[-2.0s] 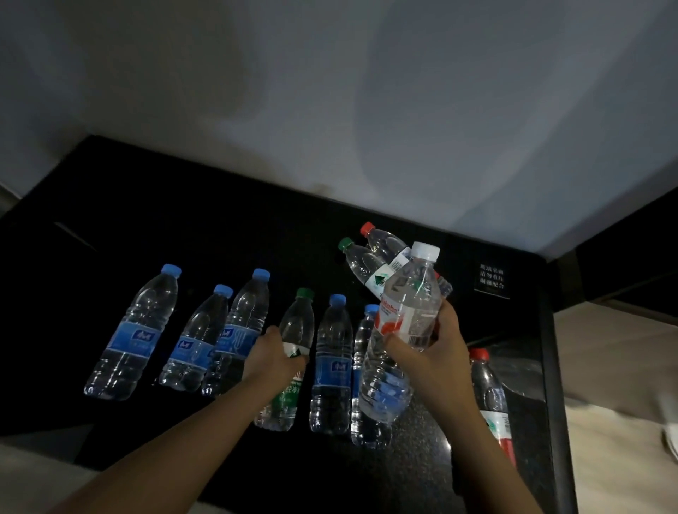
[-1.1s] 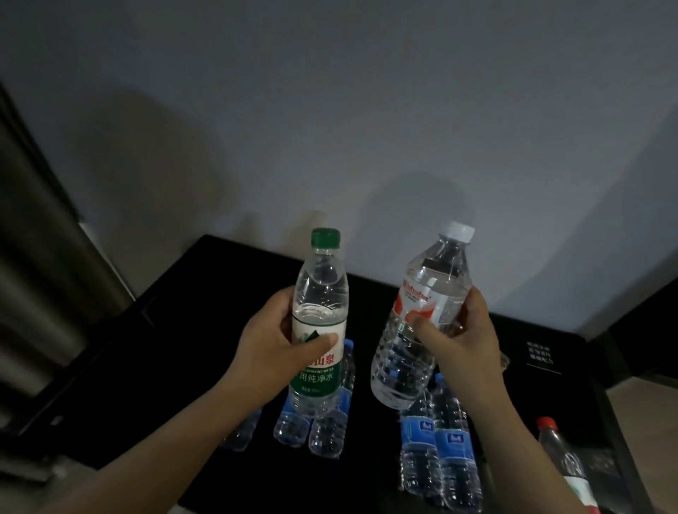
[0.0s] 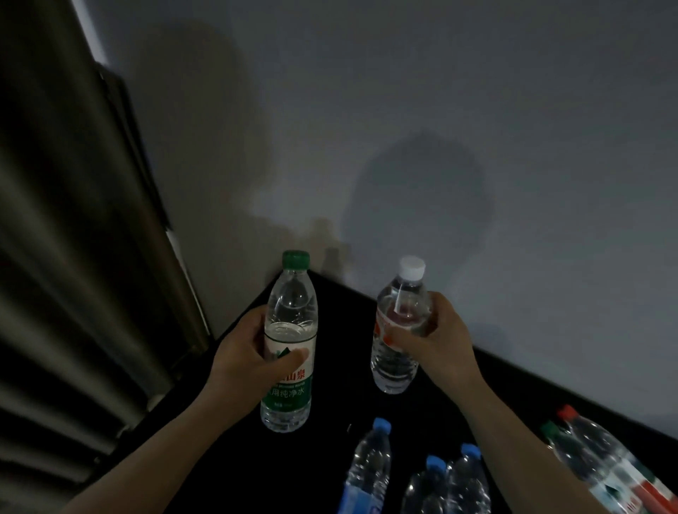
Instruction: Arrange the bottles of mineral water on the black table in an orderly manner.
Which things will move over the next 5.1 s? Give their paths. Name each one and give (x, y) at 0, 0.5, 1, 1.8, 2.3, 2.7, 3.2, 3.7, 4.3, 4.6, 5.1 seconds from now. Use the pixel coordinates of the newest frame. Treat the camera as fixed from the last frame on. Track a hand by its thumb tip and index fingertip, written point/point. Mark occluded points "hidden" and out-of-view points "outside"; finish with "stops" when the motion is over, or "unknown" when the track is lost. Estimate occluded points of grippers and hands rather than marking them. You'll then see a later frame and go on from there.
white-capped water bottle: (402, 329) (326, 276) (304, 256) stops
green-capped water bottle: (289, 342) (238, 310) (236, 309) (267, 300) (328, 287) (345, 267) (344, 266) (340, 266) stops
left hand: (299, 357)/(288, 319) (246, 317)/(238, 285) (241, 318)/(232, 287) (271, 315)/(263, 284) (336, 303)/(324, 278) (355, 277)/(338, 259) (348, 278)/(335, 258) (343, 279)/(334, 255) (342, 324)/(328, 306) (361, 376)/(352, 354) (387, 464)/(379, 432)
right hand: (386, 333)/(407, 305) (316, 276)/(328, 264) (295, 255)/(306, 242) (326, 285)/(337, 269) (377, 338)/(378, 320) (392, 362)/(391, 340) (389, 359)/(389, 337) (390, 361)/(392, 338) (397, 380)/(399, 356) (419, 421)/(426, 396) outside/(475, 511)

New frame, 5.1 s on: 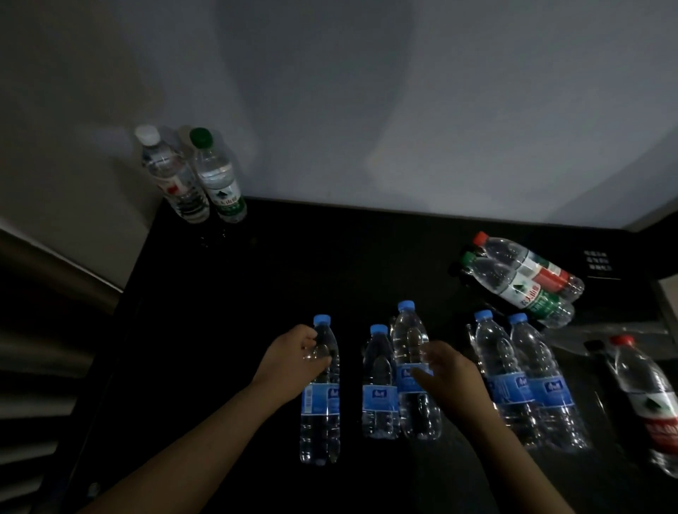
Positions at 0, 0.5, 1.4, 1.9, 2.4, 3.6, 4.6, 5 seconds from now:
blue-capped water bottle: (320, 390) (317, 393) (309, 353) (279, 230) (270, 178) (268, 179) stops
blue-capped water bottle: (414, 371) (414, 372) (411, 337) (373, 229) (350, 189) (315, 174) (305, 179) (305, 179)
left hand: (329, 355)/(317, 330) (334, 366)/(315, 352) (330, 337)/(310, 324) (293, 219)/(270, 201) (281, 170)/(264, 153) (281, 178)/(256, 159) (292, 240)/(268, 225) (345, 320)/(325, 292)
right hand: (411, 372)/(414, 355) (407, 365)/(419, 356) (388, 338)/(404, 329) (351, 241)/(373, 215) (331, 202)/(350, 173) (300, 185)/(314, 164) (346, 251)/(355, 224) (392, 327)/(402, 302)

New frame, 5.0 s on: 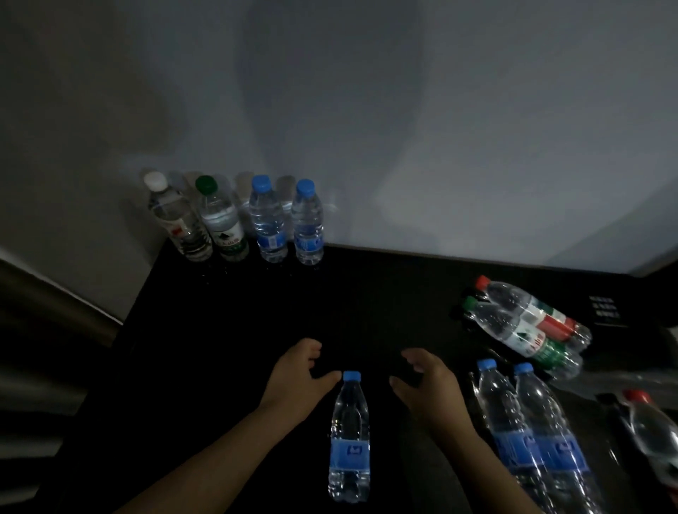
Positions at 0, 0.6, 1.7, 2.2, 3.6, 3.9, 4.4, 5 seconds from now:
blue-capped water bottle: (511, 435) (511, 435) (505, 436) (480, 411) (354, 222) (349, 229) (347, 231) (344, 234)
blue-capped water bottle: (556, 440) (556, 440) (554, 436) (548, 420) (415, 242) (411, 237) (389, 224) (391, 231)
left hand: (340, 370)/(321, 338) (474, 414)/(455, 377) (528, 428)/(503, 407) (499, 406)/(467, 372) (368, 230)/(346, 203) (361, 235)/(339, 203) (358, 236)/(336, 202) (356, 241)/(334, 214)
right hand: (389, 378)/(400, 350) (529, 439)/(541, 411) (541, 439)/(557, 424) (524, 418)/(546, 410) (402, 259)/(418, 239) (398, 254)/(415, 233) (377, 239)/(395, 219) (376, 255)/(399, 230)

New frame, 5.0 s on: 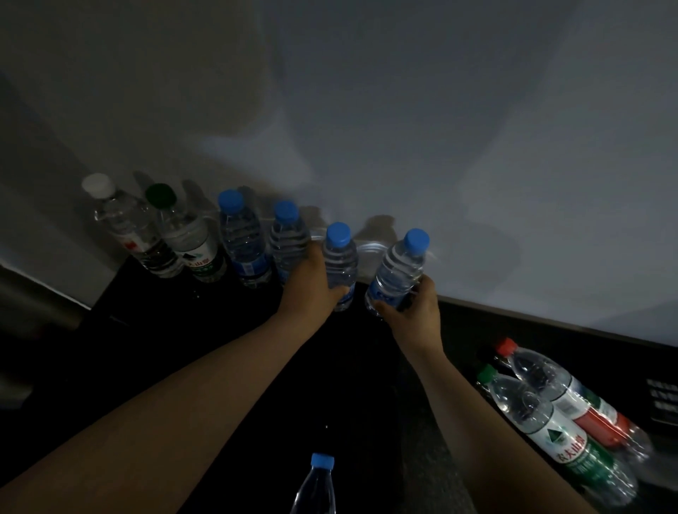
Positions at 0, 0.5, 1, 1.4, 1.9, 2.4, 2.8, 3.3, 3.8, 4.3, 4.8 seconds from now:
red-capped water bottle: (575, 399) (575, 399) (575, 399) (575, 399) (575, 399) (575, 399) (575, 399) (575, 399) (591, 387) (572, 364) (601, 370)
left hand: (349, 284)/(326, 245) (332, 333)/(305, 303) (309, 467)/(293, 411) outside/(348, 459) outside/(505, 496) outside outside (661, 461)/(618, 438) (617, 402)/(578, 403) (609, 364)/(554, 363) (619, 382)/(588, 373)
right hand: (375, 301)/(407, 271) (381, 390)/(401, 356) (383, 494)/(402, 464) outside outside outside outside outside outside outside outside

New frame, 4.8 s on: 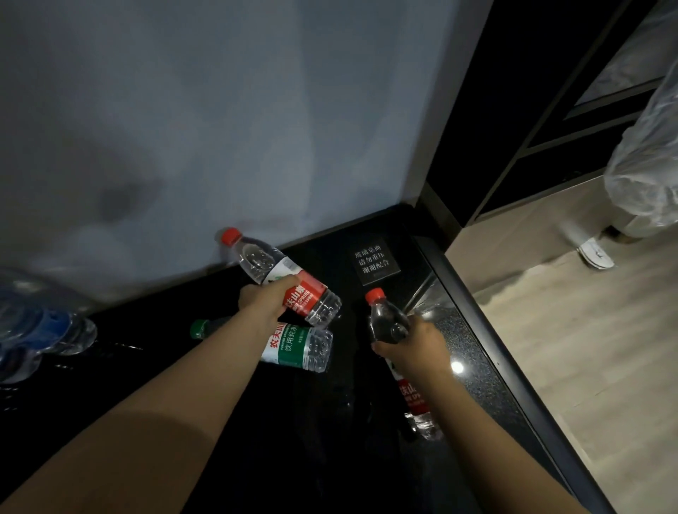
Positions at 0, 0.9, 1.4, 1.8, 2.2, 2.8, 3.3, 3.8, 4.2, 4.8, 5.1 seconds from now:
red-capped water bottle: (283, 278) (44, 298) (44, 308) (62, 300) (69, 299) stops
green-capped water bottle: (270, 342) (270, 342) (270, 342) (270, 342) (270, 342) (270, 342) (270, 342) (270, 342) outside outside outside
red-capped water bottle: (403, 362) (188, 279) (130, 285) (122, 286) (136, 280) (123, 282) (129, 282) stops
left hand: (300, 279)/(283, 284) (86, 324)/(34, 310) (80, 328)/(33, 321) (90, 320)/(59, 314) (98, 321)/(67, 310) (101, 321)/(80, 322) (82, 389)/(60, 371) outside outside outside outside
right hand: (374, 344)/(399, 325) (156, 300)/(186, 243) (110, 298)/(124, 254) (109, 299)/(108, 260) (121, 293)/(130, 252) (107, 300)/(117, 254) (132, 361)/(149, 309) outside outside outside outside

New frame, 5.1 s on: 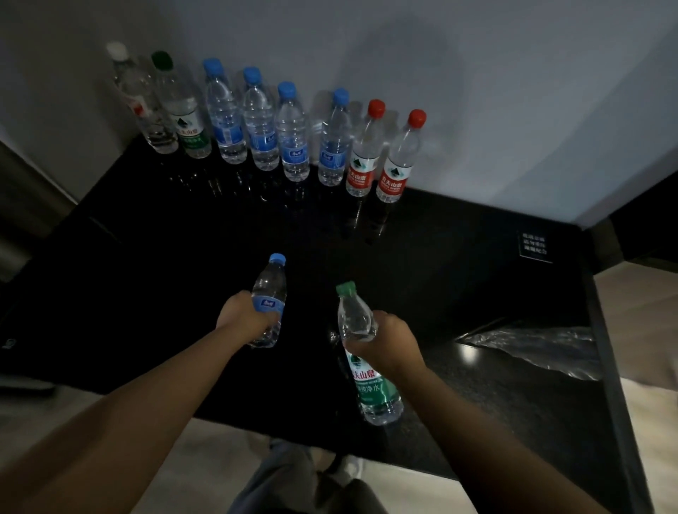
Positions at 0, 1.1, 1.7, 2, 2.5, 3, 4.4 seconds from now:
small blue-capped water bottle: (268, 301) (358, 223) (374, 209) (367, 208) (374, 213) (433, 210) (461, 190)
green-capped water bottle: (367, 355) (460, 247) (451, 187) (439, 169) (439, 163) stops
left hand: (276, 314)/(259, 306) (361, 238)/(353, 217) (381, 224)/(370, 198) (378, 224)/(371, 199) (389, 231)/(373, 201) (455, 233)/(436, 201) (483, 206)/(461, 187)
right hand: (345, 343)/(361, 331) (449, 219)/(479, 217) (444, 168)/(469, 164) (427, 157)/(454, 152) (430, 169)/(467, 151) (501, 244)/(519, 233) (527, 270)/(541, 262)

